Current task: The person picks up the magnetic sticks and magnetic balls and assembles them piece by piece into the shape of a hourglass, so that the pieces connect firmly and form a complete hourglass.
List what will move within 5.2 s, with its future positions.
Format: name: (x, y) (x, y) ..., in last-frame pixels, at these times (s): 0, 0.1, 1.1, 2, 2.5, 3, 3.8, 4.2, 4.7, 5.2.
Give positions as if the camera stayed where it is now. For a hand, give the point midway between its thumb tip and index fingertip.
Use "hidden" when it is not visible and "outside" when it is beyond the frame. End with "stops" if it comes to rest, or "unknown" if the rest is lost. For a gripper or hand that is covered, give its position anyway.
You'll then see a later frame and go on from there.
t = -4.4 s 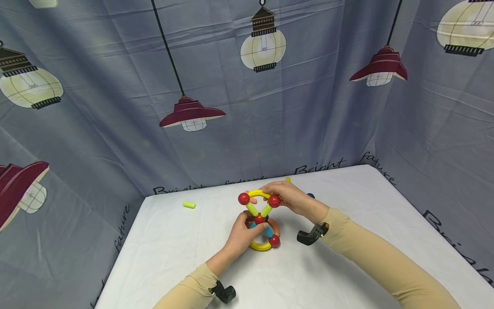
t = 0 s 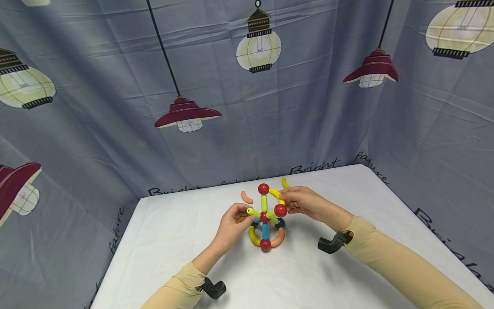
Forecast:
magnetic stick-and-ball hourglass structure: (265, 218) (265, 218) (266, 217) (268, 227) (268, 227) (269, 228) (249, 225) (241, 221) stops
lime green straight magnetic stick: (254, 213) (254, 213) (257, 215) (266, 229) (267, 230) (267, 230) (257, 220) (247, 212) stops
left hand: (258, 214) (258, 214) (260, 222) (249, 211) (259, 193) (262, 194) (238, 202) (227, 205) stops
right hand: (283, 197) (283, 197) (284, 197) (282, 190) (289, 204) (285, 247) (270, 228) (259, 220) (274, 206) (315, 196)

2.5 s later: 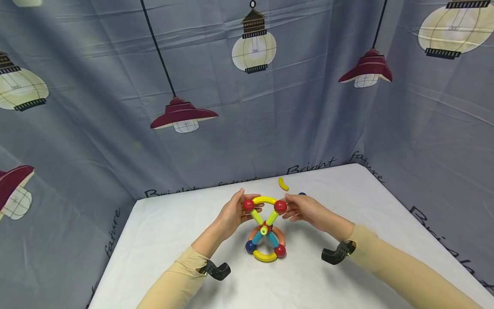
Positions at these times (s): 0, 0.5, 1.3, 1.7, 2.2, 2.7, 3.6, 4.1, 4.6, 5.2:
magnetic stick-and-ball hourglass structure: (266, 227) (266, 228) (247, 226) (238, 222) stops
lime green straight magnetic stick: (264, 230) (264, 230) (254, 220) (244, 212) stops
dark blue magnetic ball: (302, 195) (302, 195) (302, 195) (302, 195) (302, 195) (302, 195) (302, 197) (290, 192) (261, 198) (250, 204)
left hand: (256, 193) (258, 194) (235, 202) (224, 206) stops
right hand: (285, 204) (282, 247) (268, 228) (256, 220) (271, 206) (312, 195) (308, 197) (295, 192) (266, 198) (254, 203)

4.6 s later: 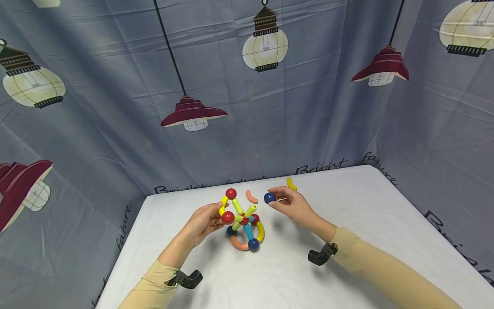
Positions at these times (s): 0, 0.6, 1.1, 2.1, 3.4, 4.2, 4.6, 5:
dark blue magnetic ball: (269, 198) (258, 203) (253, 202) stops
yellow curved magnetic stick: (291, 185) (291, 185) (291, 185) (291, 185) (291, 185) (291, 190) (295, 204) (296, 214)
right hand: (274, 198) (262, 203) (256, 201) (264, 197) (293, 192) (294, 204) (298, 222) (299, 212)

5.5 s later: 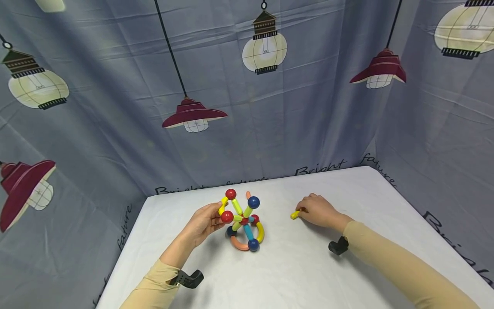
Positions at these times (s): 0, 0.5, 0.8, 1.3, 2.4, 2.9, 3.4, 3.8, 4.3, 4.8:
yellow curved magnetic stick: (296, 214) (297, 215) (296, 216) (287, 199) (266, 189) (263, 190) (262, 190) (259, 191) (252, 189) (247, 190)
right hand: (302, 214) (304, 217) (303, 218) (291, 199) (270, 186) (267, 187) (266, 186) (263, 189) (254, 187) (251, 187)

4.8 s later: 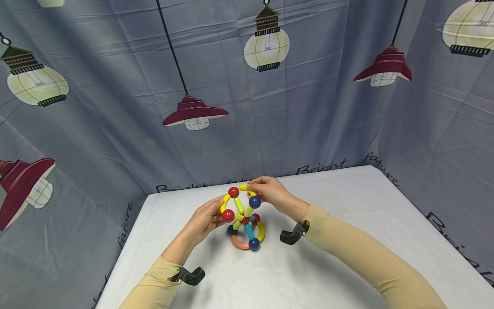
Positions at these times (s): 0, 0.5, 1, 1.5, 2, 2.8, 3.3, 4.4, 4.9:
dark blue magnetic ball: (255, 202) (257, 202) (257, 202) (257, 202) (257, 202) (256, 197) (251, 192) stops
yellow curved magnetic stick: (249, 190) (248, 191) (248, 191) (249, 190) (249, 190) (242, 191) (234, 193) stops
peach curved magnetic stick: (250, 196) (250, 196) (250, 196) (250, 196) (250, 196) (250, 196) (250, 196) hidden (270, 202)
right hand: (252, 186) (252, 187) (253, 187) (265, 202) (257, 232) (259, 232) (262, 229) (260, 204) (279, 211)

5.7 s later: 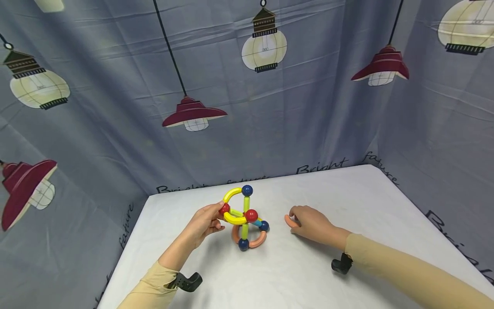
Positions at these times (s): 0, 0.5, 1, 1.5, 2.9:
peach curved magnetic stick: (290, 221) (287, 219) (279, 204) (269, 205) hidden
right hand: (296, 226) (293, 221) (282, 203) (272, 205) unknown

